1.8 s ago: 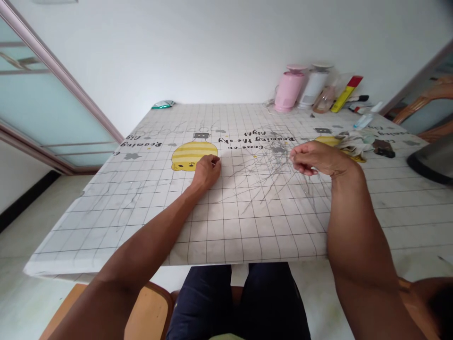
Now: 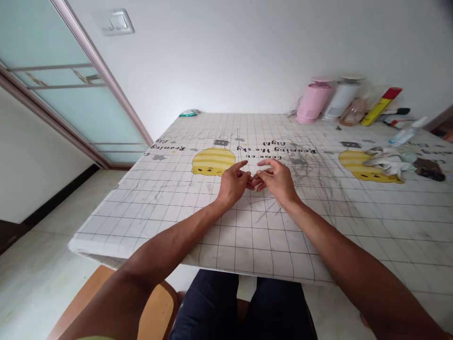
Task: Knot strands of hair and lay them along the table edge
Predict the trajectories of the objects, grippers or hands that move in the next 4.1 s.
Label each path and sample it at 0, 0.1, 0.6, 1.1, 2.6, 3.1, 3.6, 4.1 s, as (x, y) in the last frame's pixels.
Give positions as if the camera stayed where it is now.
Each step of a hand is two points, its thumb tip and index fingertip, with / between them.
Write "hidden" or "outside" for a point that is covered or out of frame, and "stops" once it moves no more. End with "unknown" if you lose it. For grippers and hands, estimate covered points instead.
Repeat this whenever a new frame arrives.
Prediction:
left hand: (250, 172)/(248, 161) (249, 169)/(246, 159) (247, 171)/(247, 163) (245, 171)/(246, 163) (249, 174)/(252, 167) (250, 176)/(252, 182) (251, 179)/(253, 188) (255, 178)/(257, 187)
right hand: (254, 170)/(258, 166) (255, 169)/(257, 165) (258, 171)/(253, 162) (260, 173)/(253, 163) (261, 170)/(255, 173) (257, 174)/(254, 181) (254, 172)/(255, 174) (256, 168)/(259, 171)

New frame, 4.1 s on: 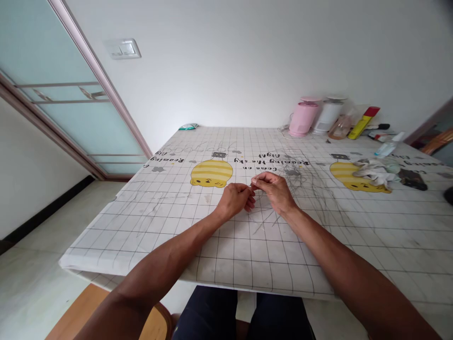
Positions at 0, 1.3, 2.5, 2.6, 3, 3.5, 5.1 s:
single hair strand: (252, 184) (249, 181) (253, 178) (253, 178) (256, 179) (253, 177) (242, 147)
left hand: (251, 190)/(254, 198) (252, 179)/(254, 184) (248, 176)/(251, 182) (248, 178)/(251, 182) (251, 180)/(253, 188) (246, 180)/(249, 182) (239, 180)/(241, 182)
right hand: (252, 180)/(255, 182) (255, 180)/(248, 173) (256, 178)/(254, 180) (257, 178)/(254, 178) (262, 179)/(257, 178) (262, 178)/(256, 178) (245, 148)/(246, 148)

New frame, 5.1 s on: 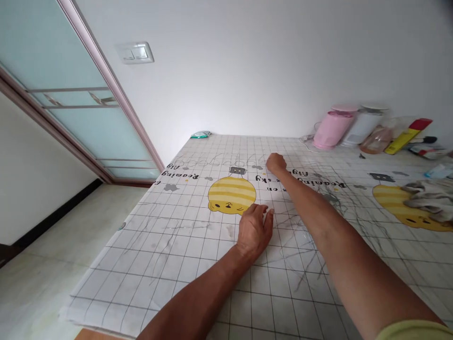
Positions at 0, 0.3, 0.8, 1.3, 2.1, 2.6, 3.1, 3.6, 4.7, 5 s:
single hair strand: hidden hidden hidden (289, 219) (295, 210) (302, 203) (283, 215) (289, 218) (289, 218) (294, 224)
left hand: (270, 211)/(271, 212) (268, 211)/(270, 215) (262, 211)/(267, 212) (263, 211)/(267, 212) (282, 212)/(280, 217) (271, 203)/(270, 207) (280, 211)/(276, 212) (293, 219)/(284, 217) (285, 219)/(289, 213) (294, 227)/(296, 223)
right hand: (266, 162)/(267, 162) (282, 159)/(281, 166) (320, 202)/(316, 206) (301, 227)/(297, 235) (312, 214)/(299, 218) (338, 216)/(321, 207) (286, 212)/(284, 215) (293, 215)/(290, 215) (291, 217)/(285, 206) (295, 228)/(287, 220)

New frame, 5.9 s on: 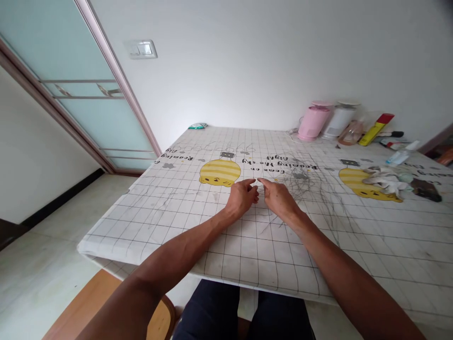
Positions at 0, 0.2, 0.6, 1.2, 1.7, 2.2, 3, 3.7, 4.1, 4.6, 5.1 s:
left hand: (256, 187)/(258, 181) (256, 186)/(259, 182) (256, 190)/(260, 183) (258, 190)/(262, 189) (253, 185)/(256, 191) (257, 183)/(259, 186) (266, 194)/(264, 198) (254, 184)/(256, 187) (256, 187)/(256, 186) (253, 189)/(256, 188) (250, 179)/(253, 179)
right hand: (266, 189)/(257, 181) (266, 188)/(257, 181) (268, 192)/(257, 182) (270, 193)/(260, 194) (264, 186)/(258, 189) (268, 179)/(264, 178) (269, 178)/(265, 179) (260, 181)/(258, 187) (265, 185)/(259, 183) (262, 188)/(258, 191) (265, 187)/(261, 186)

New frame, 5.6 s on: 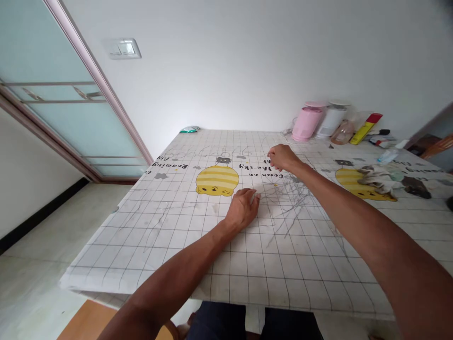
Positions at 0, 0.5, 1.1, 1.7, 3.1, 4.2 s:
single hair strand: hidden hidden hidden (278, 166) hidden (260, 191)
loose pile of dark hair strands: (294, 196) (294, 196) (294, 196) (294, 196) hidden (330, 219)
left hand: (258, 195)/(259, 192) (258, 195)/(257, 194) (253, 192)/(254, 201) (254, 188)/(251, 183) (254, 188)/(247, 183) (258, 187)/(261, 185)
right hand: (263, 159)/(267, 160) (257, 154)/(260, 152) (290, 159)/(288, 160) (279, 163)/(282, 159) unknown

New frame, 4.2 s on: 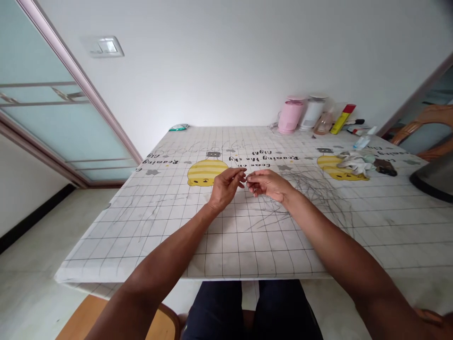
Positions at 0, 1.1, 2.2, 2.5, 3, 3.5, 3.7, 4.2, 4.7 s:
left hand: (244, 172)/(247, 171) (250, 176)/(252, 177) (242, 176)/(246, 176) (245, 178)/(243, 173) (243, 183)/(244, 176) stops
right hand: (246, 179)/(248, 179) (256, 171)/(258, 173) (251, 179)/(247, 174) (251, 178)/(247, 173) (254, 185)/(244, 181) (255, 186)/(245, 184) (257, 185)/(246, 185) (258, 183)/(249, 182) (253, 178)/(250, 183)

